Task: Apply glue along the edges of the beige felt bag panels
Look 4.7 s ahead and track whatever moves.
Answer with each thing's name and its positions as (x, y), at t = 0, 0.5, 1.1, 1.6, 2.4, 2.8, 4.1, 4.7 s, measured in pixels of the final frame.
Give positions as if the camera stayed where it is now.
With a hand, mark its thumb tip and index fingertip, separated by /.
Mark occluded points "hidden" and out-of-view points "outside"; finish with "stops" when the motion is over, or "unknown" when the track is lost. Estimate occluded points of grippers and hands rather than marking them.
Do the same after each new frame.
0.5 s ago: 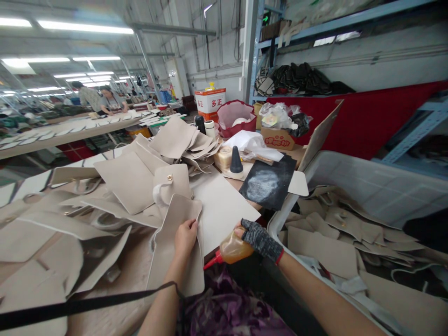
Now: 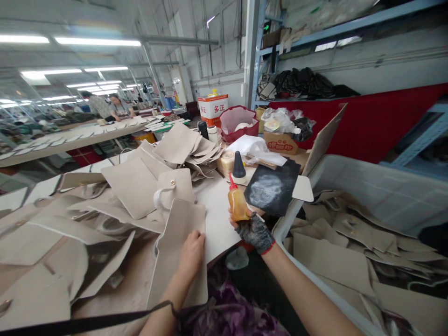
amber glue bottle with red nozzle: (237, 203) (225, 202) stops
beige felt bag panel with handle: (179, 254) (185, 269) (182, 275) (182, 274) (150, 275) (124, 280) (165, 198) (146, 189)
left hand: (202, 241)/(207, 241) (174, 249)/(160, 239) (162, 269)/(158, 262) (165, 289)/(162, 276) (128, 289)/(125, 282) (93, 304)/(88, 299) (31, 326)/(20, 309) (3, 291)/(8, 279)
right hand: (244, 207)/(234, 208) (226, 209)/(232, 204) (204, 260)/(202, 249) (197, 242)/(194, 233) (185, 265)/(177, 256) (167, 266)/(161, 258) (156, 221)/(157, 211) (145, 214)/(138, 201)

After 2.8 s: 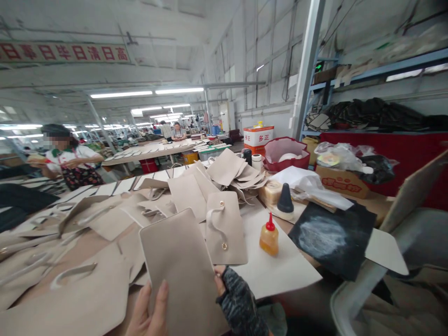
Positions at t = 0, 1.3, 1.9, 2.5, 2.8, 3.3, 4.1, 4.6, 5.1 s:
amber glue bottle with red nozzle: (269, 239) (269, 239) (269, 239) (269, 239) (269, 239) (269, 239) (269, 239) (274, 242) (296, 249)
beige felt bag panel with handle: (182, 275) (209, 211) (195, 199) (196, 200) (188, 201) (187, 191) stops
beige felt bag panel with handle: hidden outside outside (42, 232) (71, 195) (222, 276) (222, 259) (224, 247) (223, 252)
left hand: (163, 285)/(155, 280) (111, 285)/(108, 268) (105, 249)/(108, 242) unknown
right hand: (218, 278)/(212, 268) (199, 232)/(201, 222) (191, 222)/(189, 208) (189, 220)/(189, 213) (186, 222)/(187, 215) (242, 268)/(235, 258) (274, 248)/(277, 239) (277, 248)/(275, 233) (311, 242)/(307, 231)

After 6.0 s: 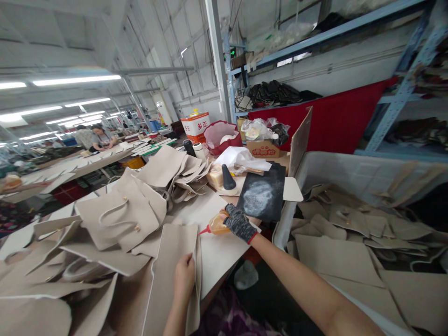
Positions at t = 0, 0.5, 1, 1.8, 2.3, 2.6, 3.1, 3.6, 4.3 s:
amber glue bottle with red nozzle: (219, 225) (235, 212) (221, 225) (219, 223) (220, 228) (223, 235) (227, 254) (231, 272) (222, 226)
right hand: (222, 215)/(222, 213) (239, 201)/(237, 200) (225, 213)/(224, 213) (221, 212)/(221, 212) (222, 217)/(222, 216) (224, 223)/(224, 222) (227, 238)/(228, 238) (233, 253)/(233, 252) (225, 216)/(224, 216)

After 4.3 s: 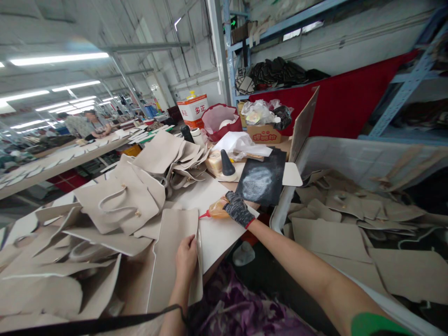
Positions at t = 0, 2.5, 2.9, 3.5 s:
amber glue bottle with red nozzle: (219, 210) (261, 192) stops
plain beige felt bag panel: (329, 241) (329, 226) (350, 212) (345, 221)
right hand: (222, 201)/(222, 200) (375, 215)/(369, 216) (407, 188)/(390, 196) (359, 220)/(347, 209)

